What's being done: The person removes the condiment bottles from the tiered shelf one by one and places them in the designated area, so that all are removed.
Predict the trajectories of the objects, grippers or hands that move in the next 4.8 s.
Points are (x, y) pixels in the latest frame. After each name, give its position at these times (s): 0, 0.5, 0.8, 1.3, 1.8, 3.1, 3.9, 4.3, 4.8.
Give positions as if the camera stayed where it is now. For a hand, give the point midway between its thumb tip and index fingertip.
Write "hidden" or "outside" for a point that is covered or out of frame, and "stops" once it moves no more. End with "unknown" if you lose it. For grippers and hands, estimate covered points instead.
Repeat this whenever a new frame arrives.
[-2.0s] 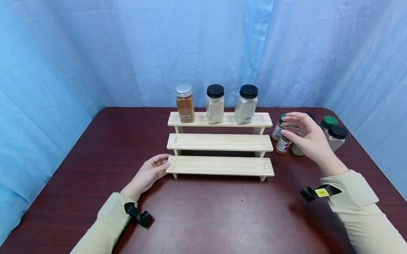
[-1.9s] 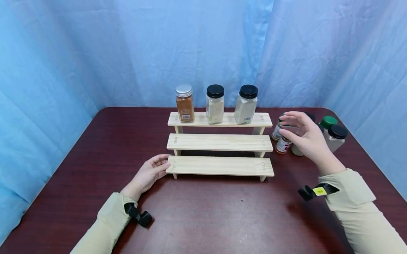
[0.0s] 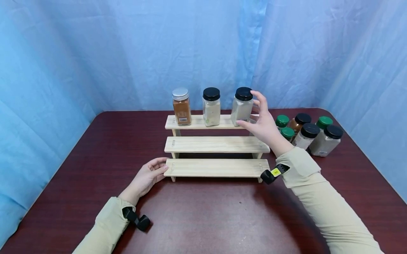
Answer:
black-lidded jar of grayish powder: (242, 107) (242, 107) (242, 107) (242, 107) (246, 112) (282, 148) (288, 158) stops
right hand: (247, 106) (246, 105) (245, 105) (245, 106) (250, 110) (289, 149) (295, 158) stops

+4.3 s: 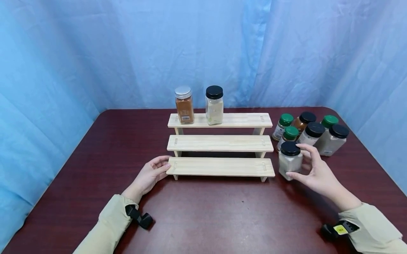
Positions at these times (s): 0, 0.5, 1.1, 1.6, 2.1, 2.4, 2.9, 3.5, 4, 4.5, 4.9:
right hand: (295, 159) (295, 158) (297, 159) (302, 159) (304, 159) (305, 158) (305, 156) (305, 153) (315, 132) (284, 123) (258, 114)

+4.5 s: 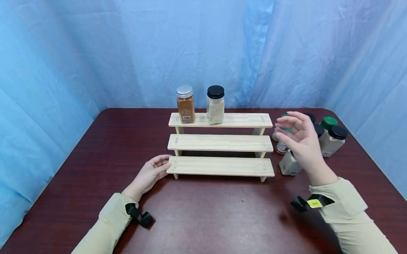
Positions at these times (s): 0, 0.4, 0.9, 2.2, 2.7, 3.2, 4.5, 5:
black-lidded jar of cream powder: (216, 105) (216, 105) (216, 105) (216, 105) (215, 106) (215, 105) (225, 117) (233, 125)
right hand: (284, 123) (259, 114) (239, 107) (219, 106) (218, 104) (218, 104) (229, 113) (238, 122)

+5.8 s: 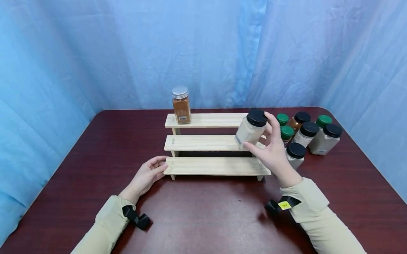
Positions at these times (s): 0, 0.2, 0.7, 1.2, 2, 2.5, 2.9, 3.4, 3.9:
black-lidded jar of cream powder: (251, 130) (259, 132) (282, 130) (313, 133) (330, 144) (319, 152) (315, 154) (314, 156) (315, 158)
right hand: (256, 128) (264, 131) (288, 130) (319, 133) (337, 143) (324, 149) (320, 150) (319, 152) (322, 155)

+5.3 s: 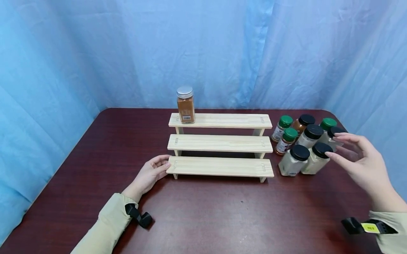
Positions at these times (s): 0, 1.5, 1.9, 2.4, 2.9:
right hand: (332, 144) (245, 122) (225, 118) (201, 109) (188, 105)

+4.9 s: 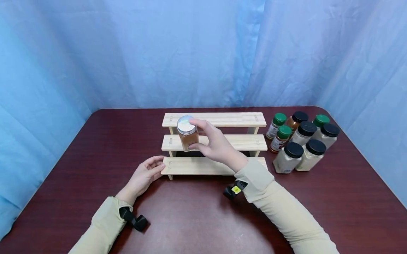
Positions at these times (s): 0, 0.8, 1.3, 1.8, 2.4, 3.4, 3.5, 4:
silver-lidded jar of brown spice: (188, 134) (214, 156) (247, 160) (283, 161) (325, 153) (350, 152) (345, 153) (334, 156)
right hand: (194, 134) (217, 157) (252, 161) (293, 162) (337, 155) (359, 151) (354, 152) (341, 152)

